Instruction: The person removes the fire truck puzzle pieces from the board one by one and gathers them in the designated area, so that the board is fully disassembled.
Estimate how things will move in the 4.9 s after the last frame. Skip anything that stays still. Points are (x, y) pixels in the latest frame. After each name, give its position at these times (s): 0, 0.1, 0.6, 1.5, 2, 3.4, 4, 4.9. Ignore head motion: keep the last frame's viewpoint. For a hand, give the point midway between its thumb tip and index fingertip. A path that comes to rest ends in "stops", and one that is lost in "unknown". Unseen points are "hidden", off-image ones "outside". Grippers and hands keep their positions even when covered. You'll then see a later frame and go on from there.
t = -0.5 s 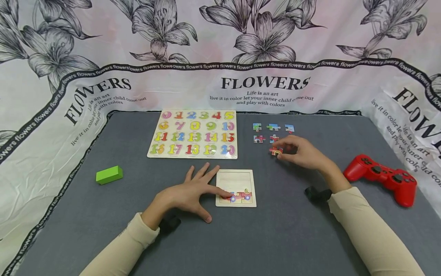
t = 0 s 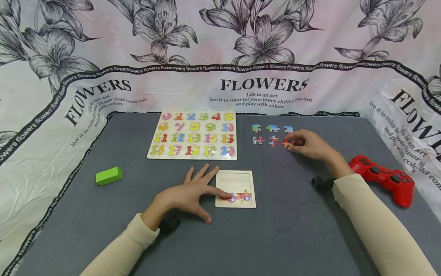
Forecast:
right hand: (288, 144) (289, 144) (290, 142) (277, 141) (238, 182) (231, 193) stops

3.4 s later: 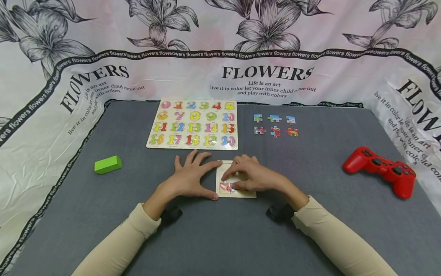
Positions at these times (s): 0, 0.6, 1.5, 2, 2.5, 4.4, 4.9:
red and tan corner puzzle piece: (225, 187) (225, 187) (224, 187) (227, 179) (248, 153) (259, 145) (259, 144)
right hand: (231, 183) (232, 183) (228, 183) (231, 174) (252, 149) (264, 147) (264, 145)

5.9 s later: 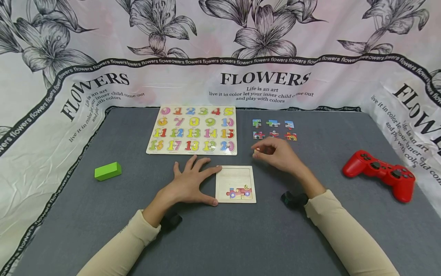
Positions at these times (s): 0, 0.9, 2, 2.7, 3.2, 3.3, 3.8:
right hand: (255, 153) (239, 186) (244, 193) stops

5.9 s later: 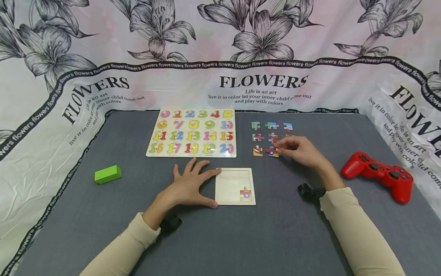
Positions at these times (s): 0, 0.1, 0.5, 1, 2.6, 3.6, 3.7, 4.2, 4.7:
right hand: (279, 150) (278, 149) (278, 152) (278, 152) (266, 151) (245, 193) stops

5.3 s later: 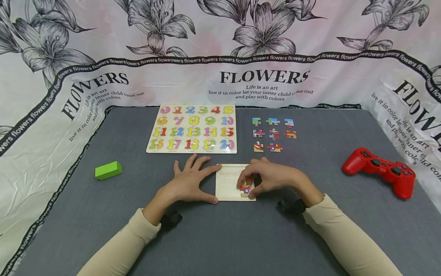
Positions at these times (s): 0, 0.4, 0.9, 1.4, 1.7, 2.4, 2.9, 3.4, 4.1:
corner puzzle piece with wheel: (245, 189) (245, 189) (246, 189) (247, 184) (254, 172) (285, 147) (295, 147) (292, 147) hidden
right hand: (247, 192) (247, 193) (247, 192) (248, 187) (255, 175) (285, 149) (295, 148) (292, 149) unknown

